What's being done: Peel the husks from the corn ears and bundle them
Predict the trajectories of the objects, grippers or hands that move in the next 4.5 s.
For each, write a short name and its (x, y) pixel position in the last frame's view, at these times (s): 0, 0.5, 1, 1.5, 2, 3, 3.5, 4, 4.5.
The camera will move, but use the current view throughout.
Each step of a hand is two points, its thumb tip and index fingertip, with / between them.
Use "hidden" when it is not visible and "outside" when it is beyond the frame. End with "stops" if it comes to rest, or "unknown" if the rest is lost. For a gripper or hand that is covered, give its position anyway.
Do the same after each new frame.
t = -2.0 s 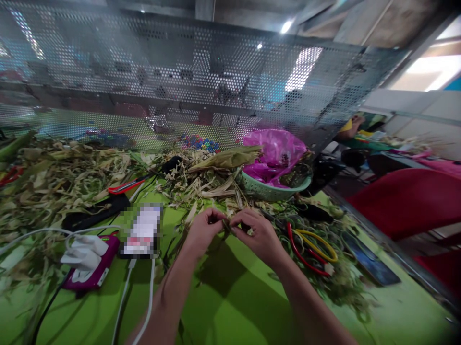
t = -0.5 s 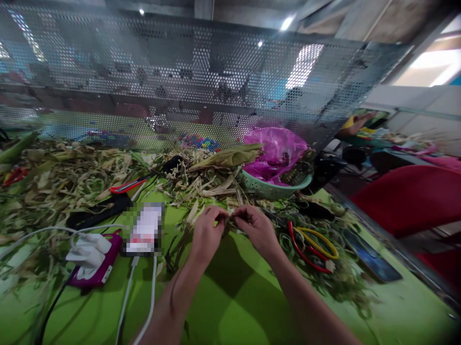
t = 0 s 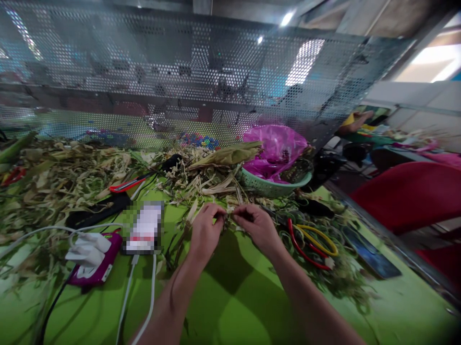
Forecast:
left hand: (220, 216)/(225, 215) (218, 209)/(217, 210) (224, 211)/(223, 212) (227, 217)/(223, 216) (227, 225)/(230, 222) (230, 220)/(226, 215) (224, 221)/(226, 213) (227, 218)/(227, 214) (224, 217)/(223, 218)
right hand: (233, 215)/(234, 214) (238, 212)/(241, 217) (242, 210)/(244, 214) (238, 210)/(240, 213) (233, 214)/(235, 217) (233, 215)/(231, 215) (233, 217)/(231, 220) stops

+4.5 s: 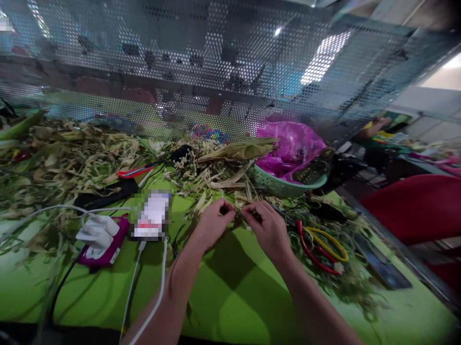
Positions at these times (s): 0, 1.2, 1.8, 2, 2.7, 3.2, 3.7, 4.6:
left hand: (235, 212)/(234, 213) (228, 203)/(229, 209) (228, 199)/(224, 204) (229, 198)/(224, 204) (238, 204)/(237, 208) (246, 215)/(243, 212) (239, 208)/(235, 209) (234, 205)/(230, 208)
right hand: (244, 211)/(243, 215) (252, 211)/(252, 216) (265, 210)/(272, 220) (267, 207)/(267, 218) (239, 216)/(239, 211) (250, 208)/(249, 207) (254, 208)/(255, 210) (328, 224)/(325, 220)

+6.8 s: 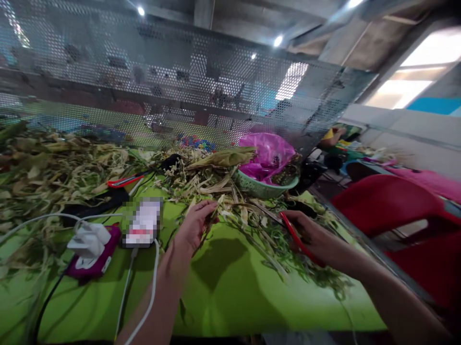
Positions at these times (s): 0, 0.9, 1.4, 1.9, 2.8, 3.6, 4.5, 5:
knotted corn husk strips: (221, 206) (220, 208) (224, 210) (224, 210) (221, 207) (228, 208) (236, 210) (232, 207)
scissors with red and yellow handles: (288, 226) (262, 223) (257, 222) (253, 223) (277, 224) (296, 245) stops
left hand: (219, 205)/(216, 204) (216, 202)/(215, 203) (222, 207)/(219, 206) (224, 210)/(222, 209) (219, 205)/(216, 207) (226, 212)/(226, 204) (229, 214)/(233, 206) (233, 214)/(225, 200)
right hand: (286, 240)/(279, 215) (267, 228)/(260, 211) (264, 228)/(254, 210) (258, 228)/(249, 211) (273, 226)/(271, 216) (233, 210)/(230, 209) (243, 209)/(243, 204) (242, 206)/(241, 209)

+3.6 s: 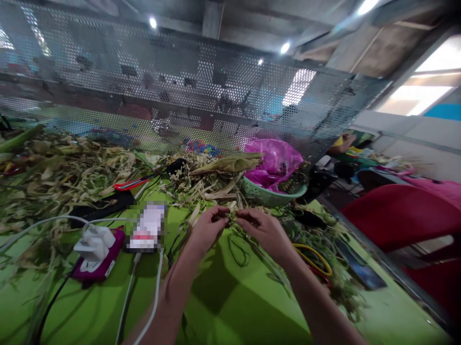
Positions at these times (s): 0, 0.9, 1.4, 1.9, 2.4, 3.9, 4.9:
knotted corn husk strips: (233, 216) (241, 219) (237, 215) (238, 220) (244, 218) (236, 218) (234, 217)
left hand: (231, 220)/(230, 212) (234, 223)/(238, 214) (237, 223)/(229, 208) (240, 226)/(232, 221) (239, 231)/(235, 225) (240, 221)/(235, 220) (231, 222)/(233, 220)
right hand: (237, 219)/(235, 217) (248, 217)/(248, 212) (247, 214)/(246, 217) (242, 218)/(244, 226) (254, 211)/(253, 215) (241, 220)/(242, 221) (242, 219)/(242, 215)

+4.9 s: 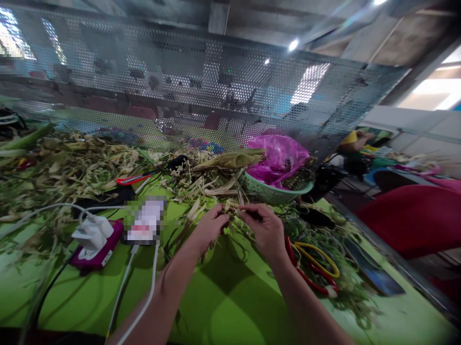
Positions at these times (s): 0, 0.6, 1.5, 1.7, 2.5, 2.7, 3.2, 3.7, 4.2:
knotted corn husk strips: (233, 211) (235, 210) (228, 209) (228, 208) (226, 208) (227, 208) (227, 210) (236, 213) (239, 224)
scissors with red and yellow handles: (303, 256) (303, 256) (285, 251) (280, 250) (253, 245) (253, 244) (262, 234) (269, 223) (255, 225)
left hand: (230, 217)/(232, 214) (233, 213)/(232, 212) (229, 207)/(226, 206) (228, 206)/(226, 206) (230, 206)/(228, 210) (231, 206)/(228, 210) (228, 208)/(229, 212) (236, 218)/(231, 211) (237, 235)/(234, 222)
right hand: (240, 212)/(241, 209) (253, 210)/(251, 200) unknown

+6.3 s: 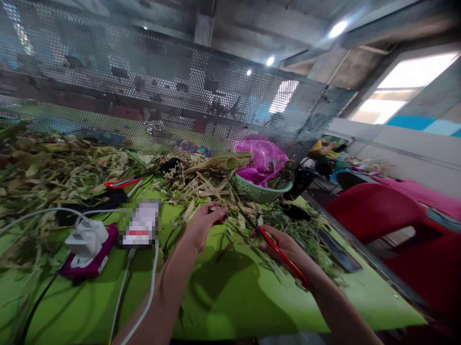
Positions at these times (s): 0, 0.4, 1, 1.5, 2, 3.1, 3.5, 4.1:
scissors with red and yellow handles: (271, 242) (271, 243) (268, 242) (270, 241) (261, 245) (288, 235) (293, 238) (263, 240)
right hand: (256, 242)/(251, 238) (256, 243)/(252, 240) (254, 242)/(251, 242) (260, 245)/(254, 235) (249, 243)/(242, 237) (275, 232)/(276, 226) (282, 243)/(279, 228) (252, 245)/(249, 228)

